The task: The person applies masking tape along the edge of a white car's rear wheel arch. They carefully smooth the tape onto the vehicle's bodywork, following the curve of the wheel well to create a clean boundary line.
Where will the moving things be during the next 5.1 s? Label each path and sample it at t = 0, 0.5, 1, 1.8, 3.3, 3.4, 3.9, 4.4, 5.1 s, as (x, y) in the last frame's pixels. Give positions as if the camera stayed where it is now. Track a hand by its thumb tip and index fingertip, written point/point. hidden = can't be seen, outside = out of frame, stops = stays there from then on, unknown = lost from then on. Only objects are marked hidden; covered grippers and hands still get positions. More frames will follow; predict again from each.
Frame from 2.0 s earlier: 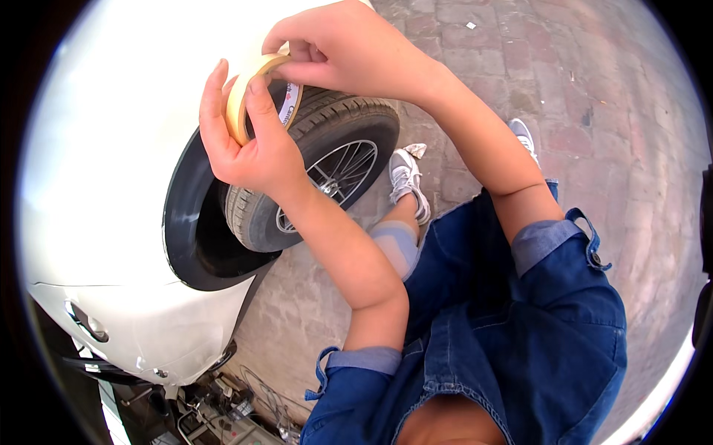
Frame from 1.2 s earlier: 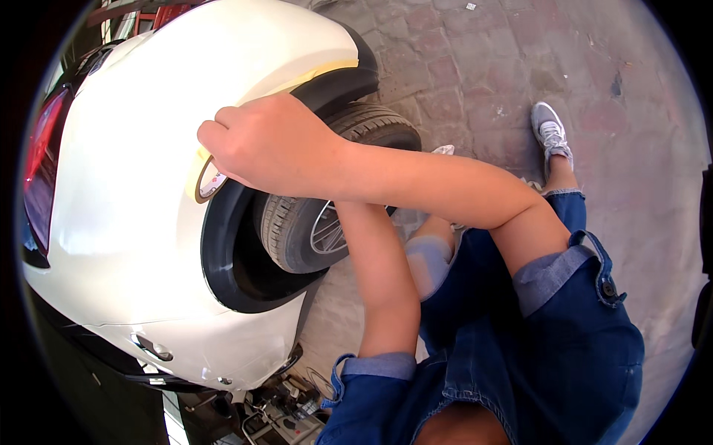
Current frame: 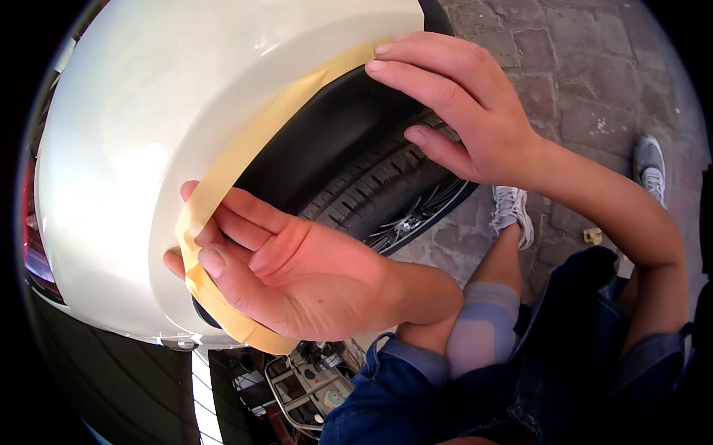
yellow masking tape roll: (243, 315) (247, 296) (248, 309) (241, 308) (243, 314) (242, 326) (257, 331) (277, 354) (229, 304)
left hand: (193, 273)/(179, 229) (234, 314)/(191, 234) (260, 363)/(180, 257) (264, 371)/(177, 244) (265, 357)/(187, 256) (270, 368)/(187, 272) (292, 390)/(171, 274) (303, 372)/(184, 250) (351, 276)/(211, 176)
right hand: (425, 123)/(377, 75) (399, 113)/(346, 65) (378, 110)/(328, 66) (386, 124)/(332, 78) (380, 135)/(329, 82) (362, 160)/(305, 108) (309, 199)/(266, 178) (291, 333)/(251, 300) (257, 379)/(194, 347)

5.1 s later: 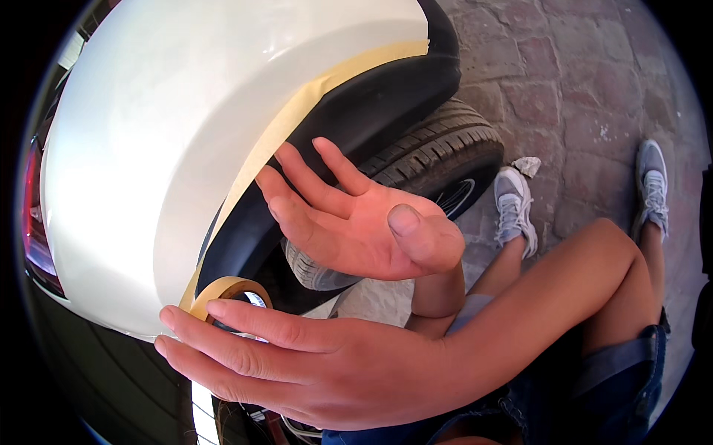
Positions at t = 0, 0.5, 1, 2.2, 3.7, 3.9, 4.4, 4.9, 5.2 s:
yellow masking tape roll: (232, 305) (262, 303) (414, 160) (319, 225) (292, 239) (294, 234) (292, 226) stops
left hand: (351, 271)/(220, 178) (340, 229)/(217, 166) (387, 200)/(253, 154) (348, 222)/(260, 148) (300, 211)/(253, 135) (308, 210)/(256, 131) (293, 209)/(265, 136) (290, 203)/(266, 134) unknown
right hand: (257, 379)/(196, 345) (276, 367)/(217, 336) (352, 374)/(331, 354) (396, 113)/(344, 78) (389, 148)/(334, 94) (380, 137)/(338, 85) (379, 147)/(329, 89) (380, 150)/(330, 92) (388, 156)/(325, 103)

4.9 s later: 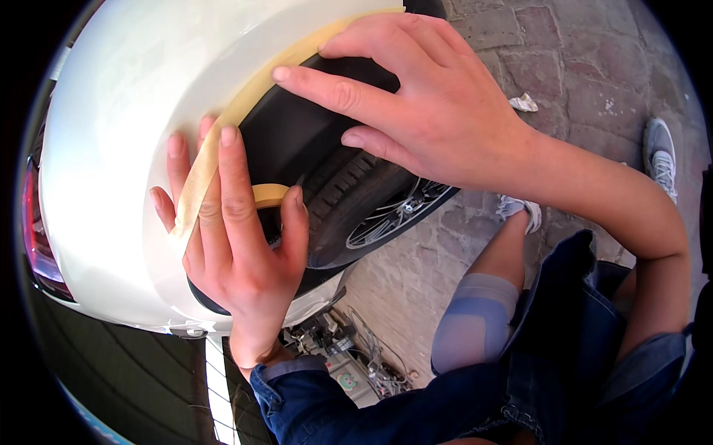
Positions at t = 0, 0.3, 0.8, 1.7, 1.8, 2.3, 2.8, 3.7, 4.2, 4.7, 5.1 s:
yellow masking tape roll: (269, 209) (268, 212) (267, 217) (269, 218) (268, 218) (266, 219) (267, 218) (237, 250) (268, 292) (255, 273) (253, 259)
right hand: (355, 124)/(288, 69) (369, 130)/(288, 81) (364, 132)/(289, 69) (349, 143)/(295, 89) (359, 129)/(304, 67) (353, 133)/(298, 81) (324, 205)/(342, 182) (289, 251)/(311, 249) (299, 266)/(329, 259) (413, 238)/(454, 224) (629, 308)/(647, 274)

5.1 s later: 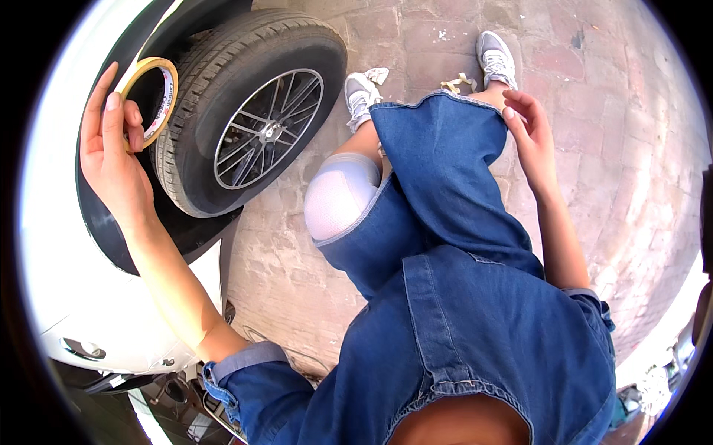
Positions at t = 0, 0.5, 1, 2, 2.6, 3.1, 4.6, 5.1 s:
yellow masking tape roll: (146, 105) (168, 55) (167, 48) (157, 62) (157, 72) (99, 95) hidden hidden
left hand: (116, 97)/(117, 70) (134, 50)/(142, 33) (136, 34)/(147, 21) (128, 43)/(143, 30) (132, 55)/(143, 38) (97, 77)/(105, 52) unknown
right hand: (500, 109)/(503, 92) (420, 214)/(433, 210) (425, 202)/(428, 191) (303, 251)/(296, 234) (394, 154)/(397, 135) outside outside outside

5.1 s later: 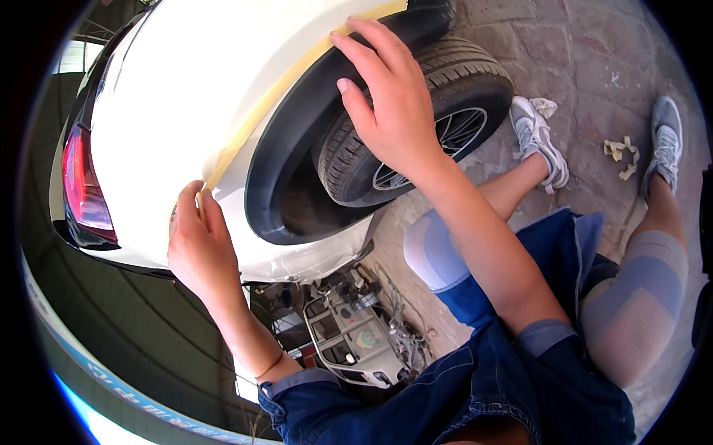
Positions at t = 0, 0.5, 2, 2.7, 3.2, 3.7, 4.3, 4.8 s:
left hand: (203, 192)/(195, 182) (204, 197)/(196, 182) (206, 198)/(178, 164) stops
right hand: (342, 86)/(336, 41) (328, 106)/(318, 60) (318, 113)/(310, 60) (358, 69)/(368, 21) (298, 125)/(322, 64) (281, 136)/(321, 65) (252, 140)/(320, 59) (332, 54)/(395, 7)

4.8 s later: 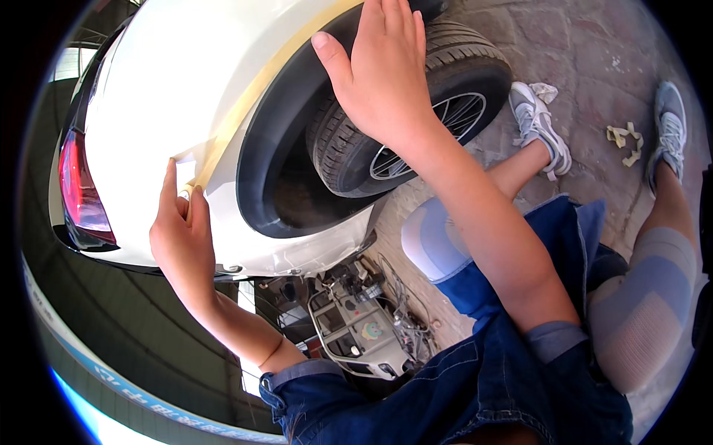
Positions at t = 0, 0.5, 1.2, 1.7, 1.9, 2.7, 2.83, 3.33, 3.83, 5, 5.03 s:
yellow masking tape roll: (188, 205) (190, 213) (197, 205) (187, 220) (196, 207) (200, 208) (200, 209) (198, 206) (203, 209) stops
right hand: (317, 41)/outside (286, 116)/(302, 42) (290, 113)/(301, 33) (289, 107)/(299, 30) unknown

